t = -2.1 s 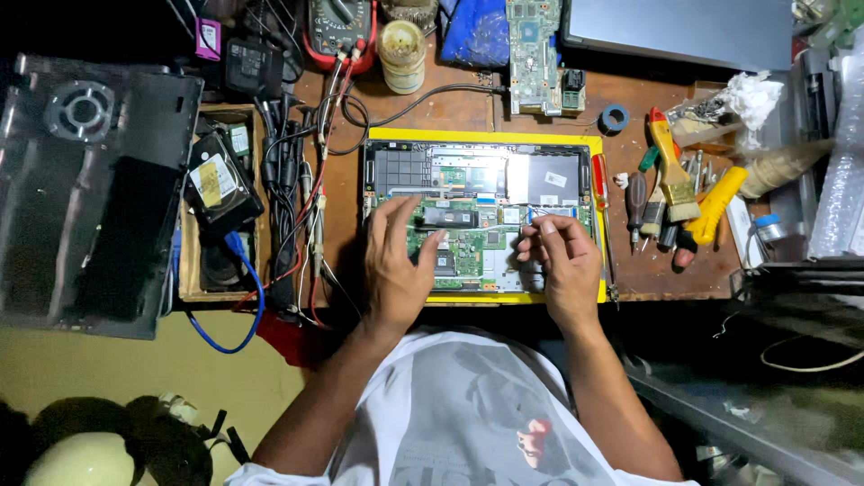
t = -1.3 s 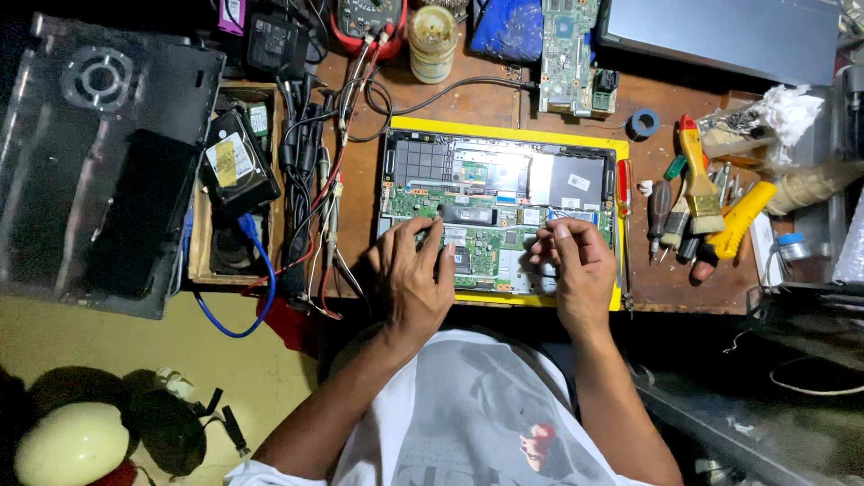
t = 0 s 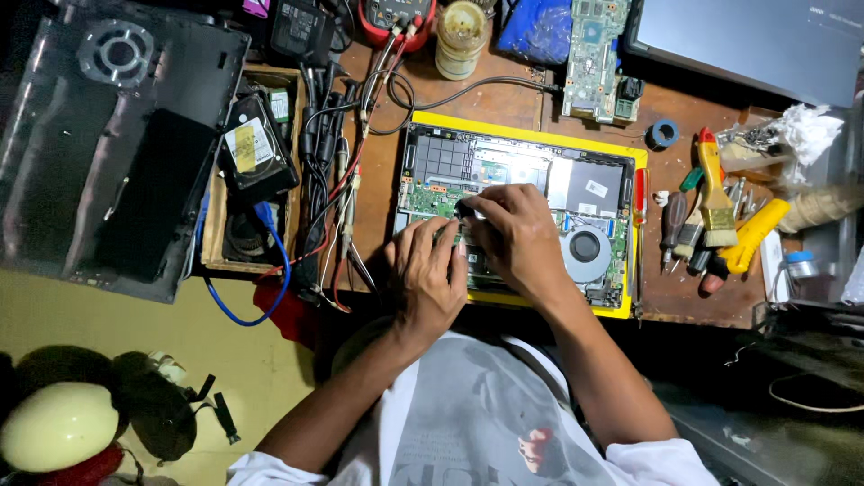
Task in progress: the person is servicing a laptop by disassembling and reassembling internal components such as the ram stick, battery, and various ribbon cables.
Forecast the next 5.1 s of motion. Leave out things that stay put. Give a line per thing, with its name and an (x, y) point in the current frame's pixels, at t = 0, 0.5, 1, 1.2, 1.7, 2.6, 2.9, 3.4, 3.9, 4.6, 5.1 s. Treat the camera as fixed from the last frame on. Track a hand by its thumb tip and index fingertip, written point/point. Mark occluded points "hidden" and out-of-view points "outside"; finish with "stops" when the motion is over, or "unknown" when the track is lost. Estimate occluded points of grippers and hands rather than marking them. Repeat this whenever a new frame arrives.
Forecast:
red-handled screwdriver: (640, 228) (640, 228) (640, 228) (640, 228) (640, 228) (649, 226) (664, 220) (663, 210) (706, 199) (666, 235) (656, 242)
left hand: (459, 242)/(457, 220) (461, 240)/(458, 218) (460, 244)/(462, 219) (461, 245)/(463, 221) (484, 249)/(478, 223) (529, 227)/(502, 219) (506, 225)/(503, 228) (495, 244)/(492, 226) (530, 246)/(540, 227) (538, 247)/(540, 233) (523, 245)/(526, 247)
right hand: (471, 219)/(467, 206) (476, 227)/(468, 219) (480, 227)/(474, 220) (477, 229)/(472, 219) (582, 229)/(582, 214) (661, 272)/(664, 273) (667, 270)/(672, 272) (664, 263)/(660, 261) (641, 233)/(640, 223) (607, 236)/(607, 231) (594, 243)/(596, 240)

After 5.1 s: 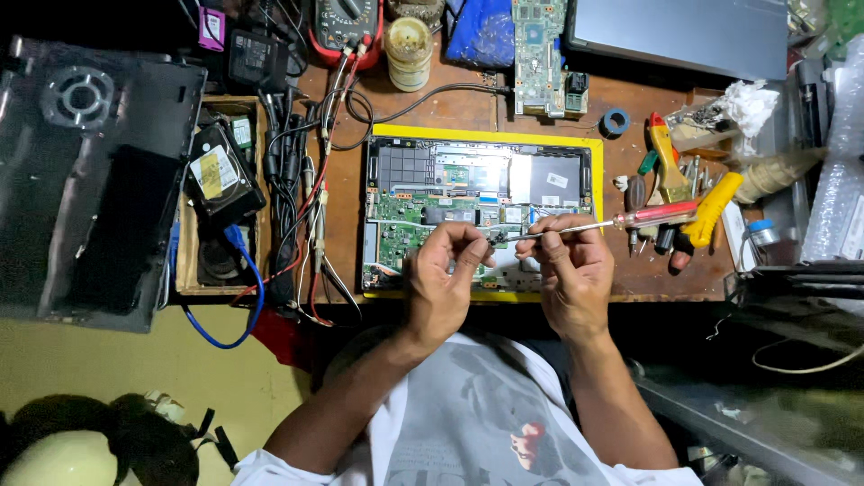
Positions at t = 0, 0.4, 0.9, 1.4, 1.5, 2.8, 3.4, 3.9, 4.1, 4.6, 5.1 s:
red-handled screwdriver: (607, 223) (603, 241) (588, 241) (577, 241) (582, 239) (495, 183) (460, 173) (443, 175) (448, 175) (449, 175) (452, 166)
left hand: (481, 239)/(484, 241) (455, 243)/(465, 253) (448, 242)/(460, 244) (439, 243)/(454, 247) (425, 245)/(431, 225) (438, 270)/(435, 228) (443, 282)/(430, 219) (428, 286)/(430, 238) (430, 292)/(429, 239) (421, 286)/(422, 243) (421, 252)/(422, 246)
right hand: (551, 231)/(553, 228) (546, 244)/(550, 242) (527, 242)/(530, 240) (515, 244)/(516, 242) (521, 240)/(522, 238) (451, 198)/(443, 197) (430, 207)/(425, 207) (418, 207)/(416, 208) (402, 202)/(419, 197) (405, 200)/(404, 186) (419, 199)/(427, 200)

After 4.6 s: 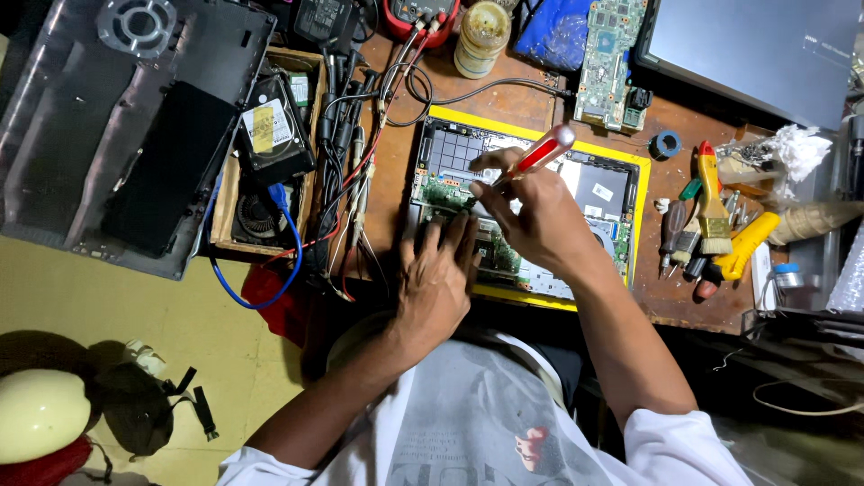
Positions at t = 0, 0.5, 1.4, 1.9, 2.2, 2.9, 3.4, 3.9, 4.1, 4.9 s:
red-handled screwdriver: (521, 167) (517, 160) (531, 161) (509, 153) (501, 159) (685, 187) (674, 197) (671, 196) (670, 196) (727, 208)
left hand: (459, 275)/(467, 233) (463, 241)/(463, 236) (509, 198)/(501, 193) (469, 189)/(494, 199) (471, 189)/(484, 210) (518, 254)/(490, 206) (555, 270)/(529, 214) (565, 275)/(534, 213) (573, 275)/(535, 212) (457, 198)/(433, 158)
right hand: (471, 186)/(471, 171) (477, 187)/(485, 190) (498, 163)/(525, 155) (492, 166)/(504, 151) (479, 164)/(515, 152) (684, 207)/(650, 200) (667, 220)/(638, 218) (661, 220)/(635, 218) (659, 220)/(635, 219) (716, 237)/(694, 221)

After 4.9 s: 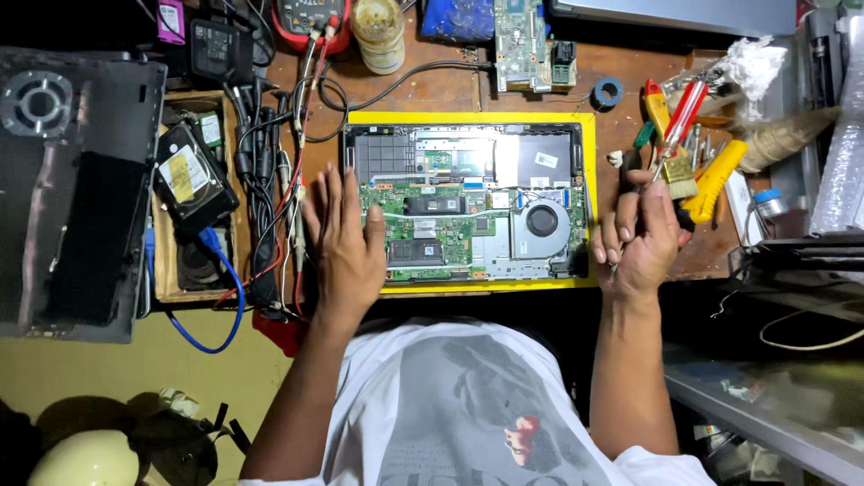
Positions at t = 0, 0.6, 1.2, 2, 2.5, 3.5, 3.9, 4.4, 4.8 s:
red-handled screwdriver: (664, 153) (626, 162) stops
left hand: (375, 206)/(350, 169) (443, 220)/(420, 177) (529, 230)/(509, 191) (554, 238)/(522, 194) (554, 237)/(526, 197) (454, 168)/(459, 159) (315, 194)/(313, 176) (321, 193)/(325, 177) (325, 192)/(333, 179)
right hand: (660, 186)/(634, 174) (622, 197)/(600, 181) stops

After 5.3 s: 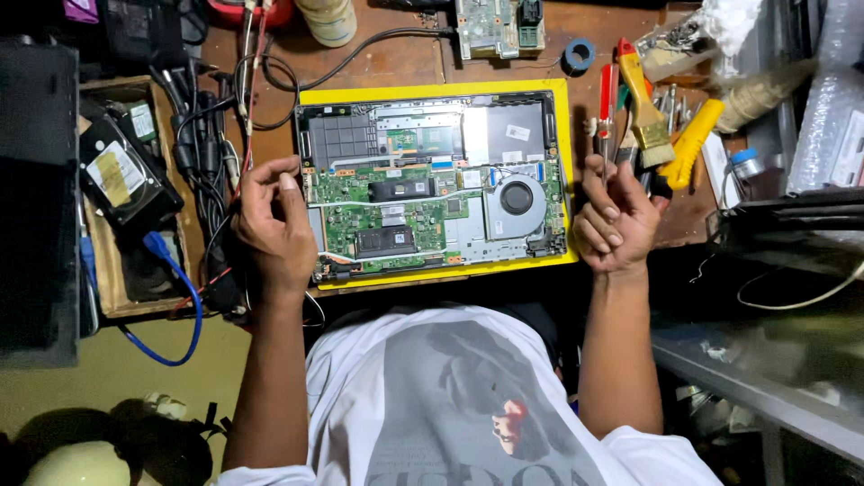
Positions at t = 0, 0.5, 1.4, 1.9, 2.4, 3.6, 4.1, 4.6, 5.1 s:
red-handled screwdriver: (605, 135) (638, 131) (186, 177) (99, 205) (178, 145) (511, 122) (482, 98) stops
black laptop battery: hidden hidden outside (31, 249) outside (417, 163) (401, 132) (402, 127) (399, 125)
left hand: (279, 181)/(289, 166) (276, 181)/(287, 167) (26, 274)/outside (80, 259)/outside outside (346, 193)/(333, 159) (337, 155)/(324, 135) (338, 150)/(329, 132) (337, 145)/(328, 126)
right hand: (629, 166)/(588, 155) (646, 177)/(627, 169) (236, 214)/(235, 215) (148, 245)/(159, 244) (231, 189)/(229, 200) (493, 177)/(498, 151) (470, 140)/(475, 123) (468, 137)/(476, 116) (462, 140)/(474, 118)

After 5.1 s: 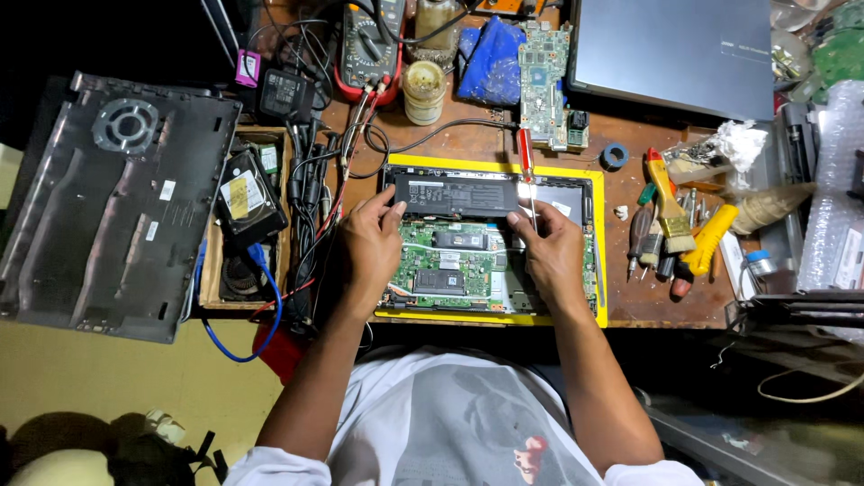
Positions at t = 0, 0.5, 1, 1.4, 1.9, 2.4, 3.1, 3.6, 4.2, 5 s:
red-handled screwdriver: (529, 181) (532, 180) (575, 177) (577, 181) (577, 180) (576, 179) (604, 212) (594, 220) (594, 222) (600, 229)
left hand: (401, 206)/(396, 190) (403, 205)/(399, 187) (473, 231)/(477, 214) (511, 231)/(504, 205) (512, 240)/(495, 209) (509, 242)/(491, 210) (473, 218)/(478, 196) (490, 236)/(508, 226) (498, 238)/(505, 233) (482, 226)/(489, 234)
right hand: (507, 216)/(518, 200) (506, 209)/(518, 200) (563, 210)/(550, 212) (562, 213)/(551, 212) (564, 216)/(552, 213) (563, 214)/(551, 210) (581, 220)/(566, 217) (566, 225)/(562, 222) (562, 227)/(559, 223) (568, 230)/(567, 226)

